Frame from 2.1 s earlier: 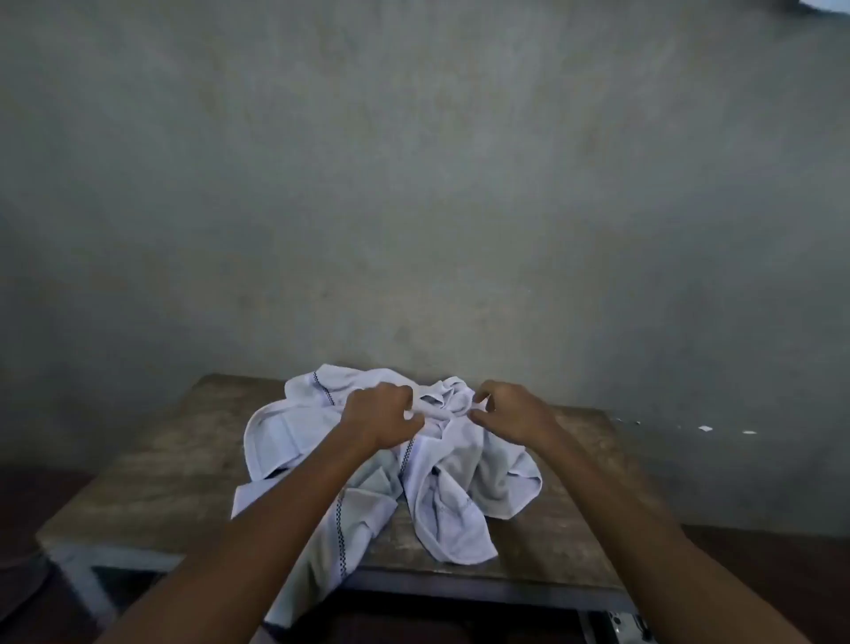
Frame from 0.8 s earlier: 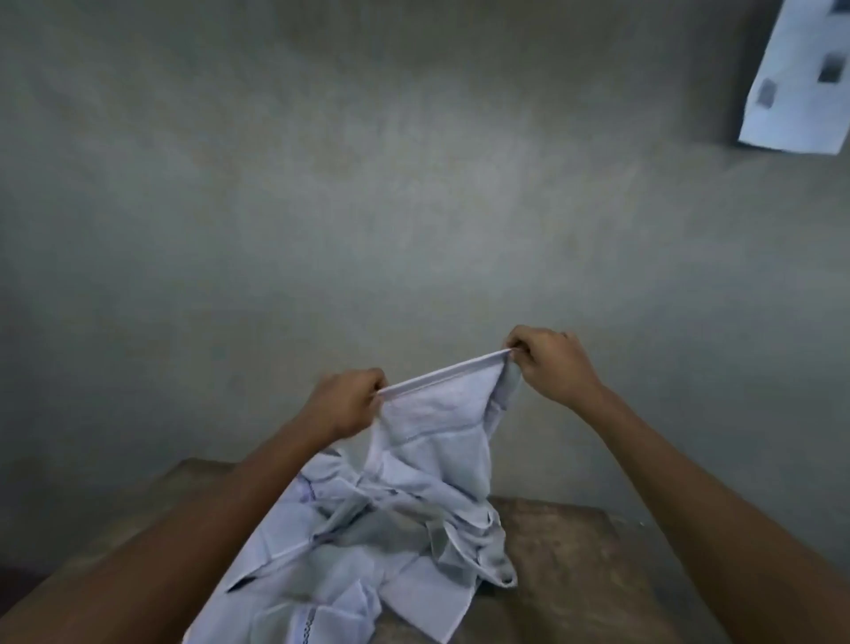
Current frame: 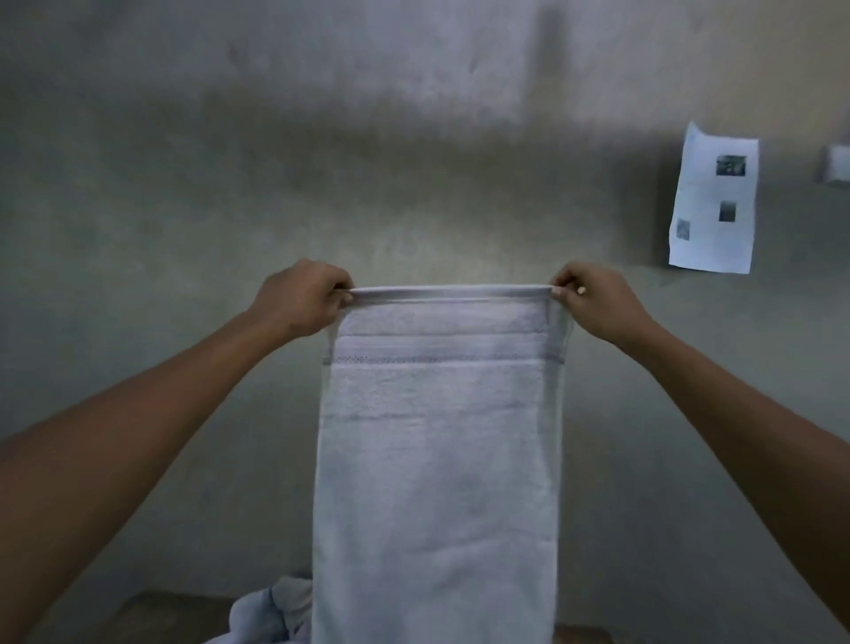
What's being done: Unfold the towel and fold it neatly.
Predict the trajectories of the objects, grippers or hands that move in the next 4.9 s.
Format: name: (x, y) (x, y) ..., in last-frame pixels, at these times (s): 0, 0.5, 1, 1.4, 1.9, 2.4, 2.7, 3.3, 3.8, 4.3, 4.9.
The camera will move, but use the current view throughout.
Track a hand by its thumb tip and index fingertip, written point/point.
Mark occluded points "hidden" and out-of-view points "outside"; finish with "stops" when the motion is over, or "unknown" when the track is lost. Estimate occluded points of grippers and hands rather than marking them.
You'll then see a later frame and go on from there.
white towel with checkered stripe: (438, 485) (449, 523) (447, 509) (448, 588) outside outside outside outside outside outside outside
left hand: (344, 286)/(350, 290) (337, 299)/(341, 304) (341, 339)/(328, 337) (357, 403)/(353, 408) (333, 575)/(333, 577) outside outside outside outside outside outside
right hand: (551, 291)/(549, 293) (565, 306)/(555, 305) (579, 324)/(575, 336) (534, 412)/(531, 415) (519, 594)/(519, 602) outside outside outside outside outside outside

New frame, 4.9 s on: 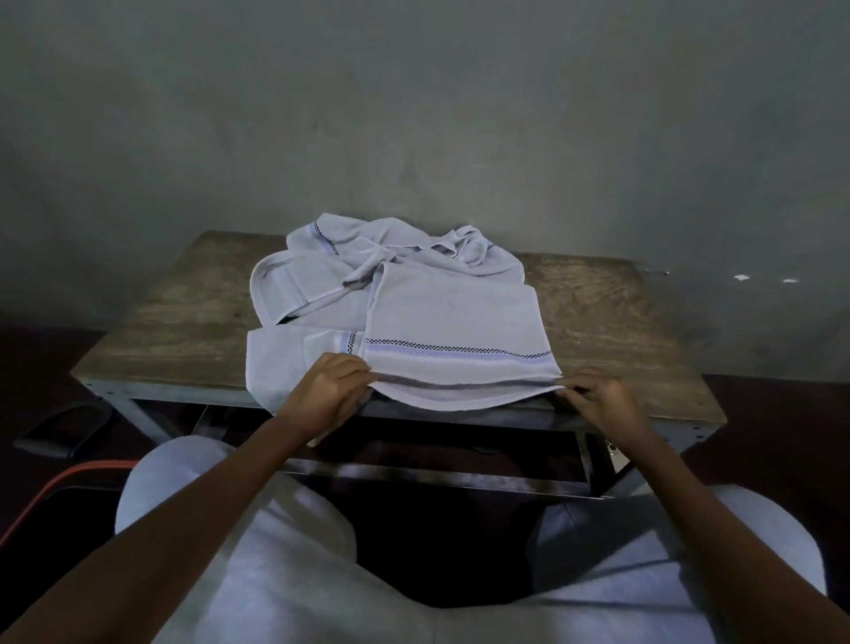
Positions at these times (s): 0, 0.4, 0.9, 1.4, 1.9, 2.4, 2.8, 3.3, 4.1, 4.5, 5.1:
white towel with checkered stripe: (458, 329) (480, 264) (510, 221) (497, 215) (484, 168) (475, 354) (494, 249) (485, 310) (509, 321) (495, 323) (505, 338)
left hand: (366, 381)/(376, 376) (370, 213)/(377, 214) (362, 68)/(379, 35) (353, 90)/(351, 82) (353, 125)/(357, 116) (371, 370)/(372, 359) (396, 178)/(397, 169) (387, 330)/(390, 332) (382, 281)/(389, 272) (404, 223)/(411, 217) (434, 353)/(440, 351)
right hand: (562, 394)/(558, 388) (621, 232)/(613, 222) (707, 75)/(696, 54) (681, 87)/(677, 78) (644, 134)/(643, 122) (603, 380)/(601, 377) (632, 193)/(628, 188) (638, 352)/(627, 348) (649, 322)/(651, 313) (615, 238)/(610, 233) (611, 341)/(602, 338)

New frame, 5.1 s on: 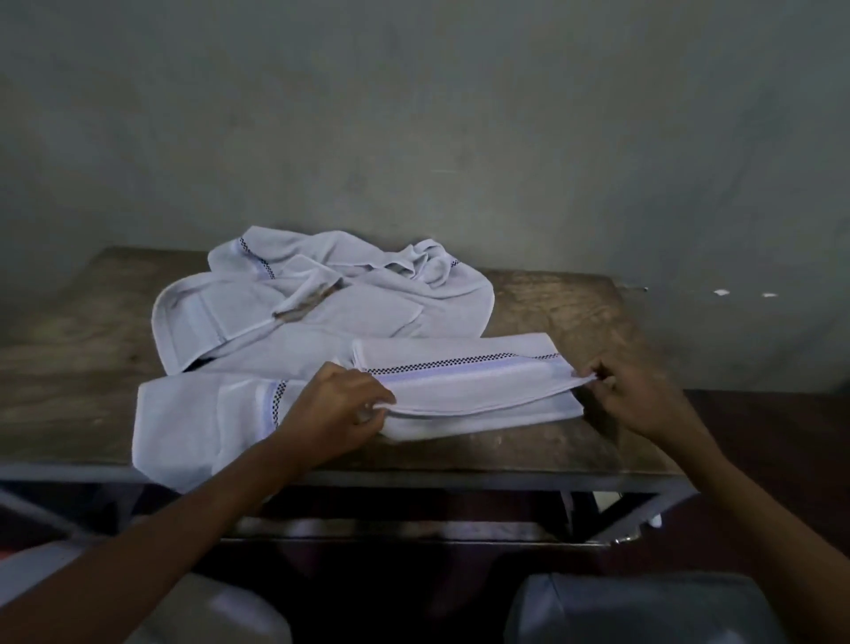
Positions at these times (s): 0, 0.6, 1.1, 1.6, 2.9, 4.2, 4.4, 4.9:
white towel with checkered stripe: (471, 385) (470, 387) (463, 387) (484, 394) (493, 375) (466, 373) (467, 369) (470, 366)
left hand: (383, 411)/(390, 406) (369, 397)/(372, 391) (365, 421)/(364, 416) (362, 336)/(367, 335) (403, 318)/(404, 317) (381, 326)/(368, 333) (386, 310)/(374, 316) (383, 307)/(379, 309)
right hand: (597, 384)/(587, 381) (591, 398)/(585, 393) (573, 418)/(565, 407) (615, 339)/(605, 341) (615, 345)/(615, 345) (533, 340)/(530, 348) (555, 337)/(554, 342) (568, 338)/(560, 337)

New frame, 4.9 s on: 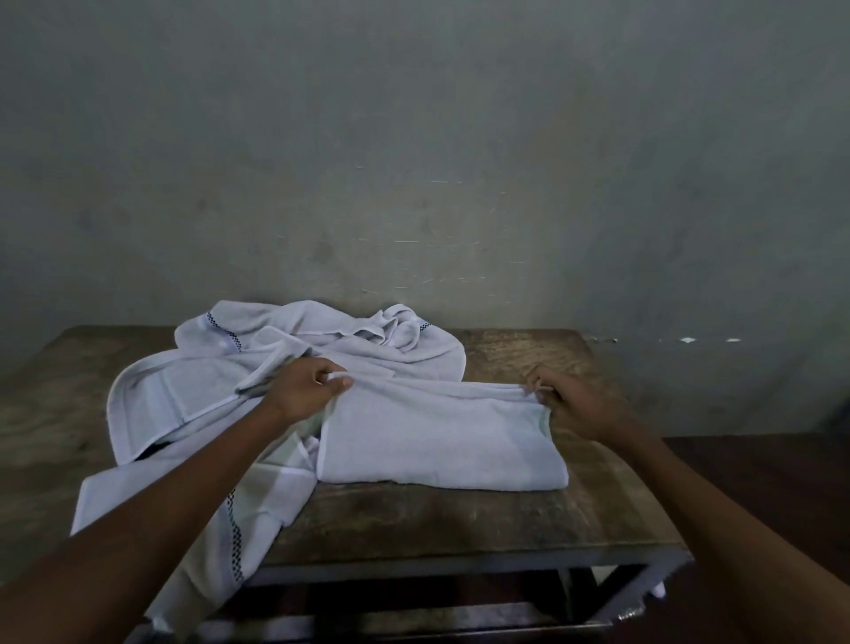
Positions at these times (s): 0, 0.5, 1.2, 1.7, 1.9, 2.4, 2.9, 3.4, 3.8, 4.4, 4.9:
white towel with checkered stripe: (441, 434) (438, 432) (475, 405) (490, 452) (491, 455) (484, 453) (487, 454) (482, 456) (482, 456) (452, 439) (436, 445)
left hand: (348, 378)/(345, 381) (349, 382)/(349, 375) (365, 352)/(364, 358) (397, 391)/(393, 399) (403, 394)/(393, 389) (435, 451)/(412, 425) (400, 450)/(378, 428) (611, 513)/(586, 487) (614, 475)/(618, 469) (496, 438)/(477, 452) (393, 466)/(381, 478)
right hand: (536, 401)/(528, 400) (538, 406)/(529, 403) (615, 353)/(614, 362) (589, 402)/(591, 418) (585, 410)/(591, 414) (536, 456)/(545, 414) (570, 452)/(583, 418) (579, 419)/(577, 416) (583, 415)/(587, 422) (470, 355)/(469, 359) (397, 400)/(402, 398)

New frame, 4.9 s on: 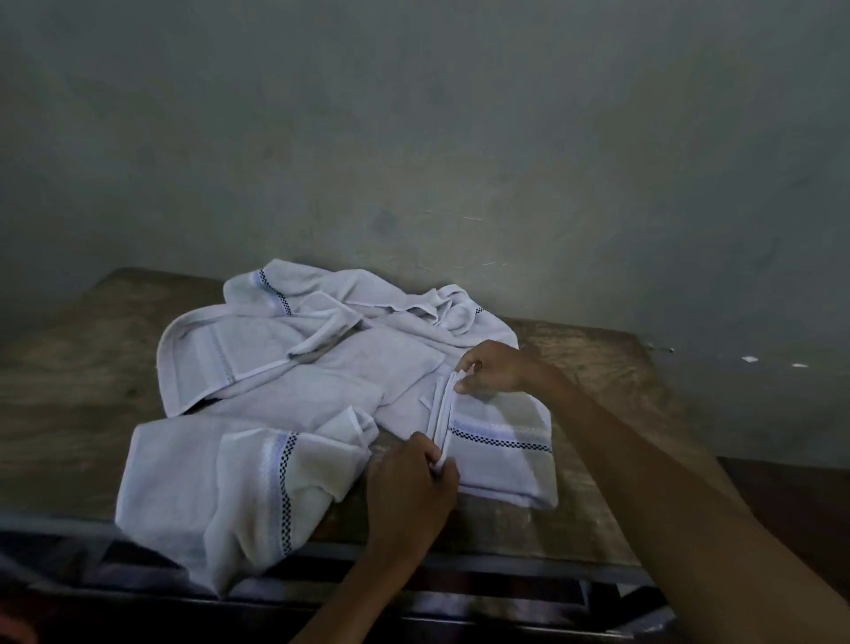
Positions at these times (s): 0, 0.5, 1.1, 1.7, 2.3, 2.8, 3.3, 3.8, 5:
white towel with checkered stripe: (491, 438) (520, 473) (587, 500) (583, 501) (581, 487) (577, 484) stops
left hand: (451, 455)/(440, 466) (456, 448)/(452, 450) (554, 427)/(544, 416) (541, 425)/(537, 432) (539, 414)/(534, 422) (537, 415)/(526, 423) (554, 520)/(547, 516) (559, 507)/(554, 509) (641, 480)/(615, 438)
right hand: (453, 386)/(459, 384) (508, 409)/(512, 409) (628, 459)/(633, 445) (623, 465)/(621, 459) (621, 440)/(622, 443) (586, 460)/(581, 442) (549, 461)/(558, 420) (549, 458)/(551, 416) (644, 527)/(651, 528)

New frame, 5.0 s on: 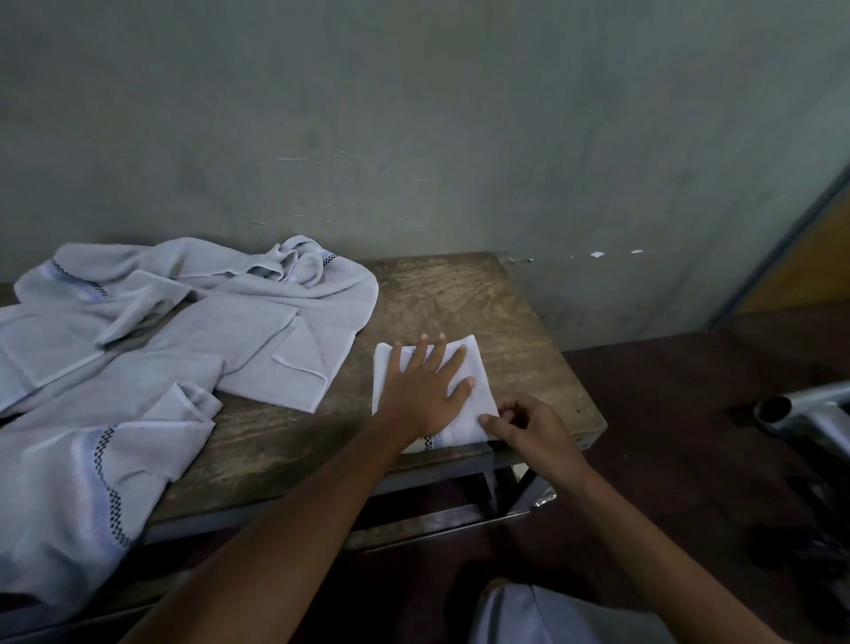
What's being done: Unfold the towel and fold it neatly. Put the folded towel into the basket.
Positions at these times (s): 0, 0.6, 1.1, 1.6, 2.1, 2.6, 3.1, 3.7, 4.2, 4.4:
white towel with checkered stripe: (433, 394) (434, 396) (436, 396) (432, 396) (434, 397) (252, 370) outside outside outside outside
left hand: (474, 379)/(462, 349) (462, 373)/(458, 339) (462, 371)/(460, 338) (413, 382)/(396, 346) (399, 382)/(385, 346) (192, 349)/(162, 312) outside outside outside outside
right hand: (479, 419)/(486, 418) (468, 427)/(480, 444) (480, 423)/(514, 451) (459, 367)/(478, 347) (459, 378)/(473, 388) (317, 319)/(329, 298) outside outside outside outside

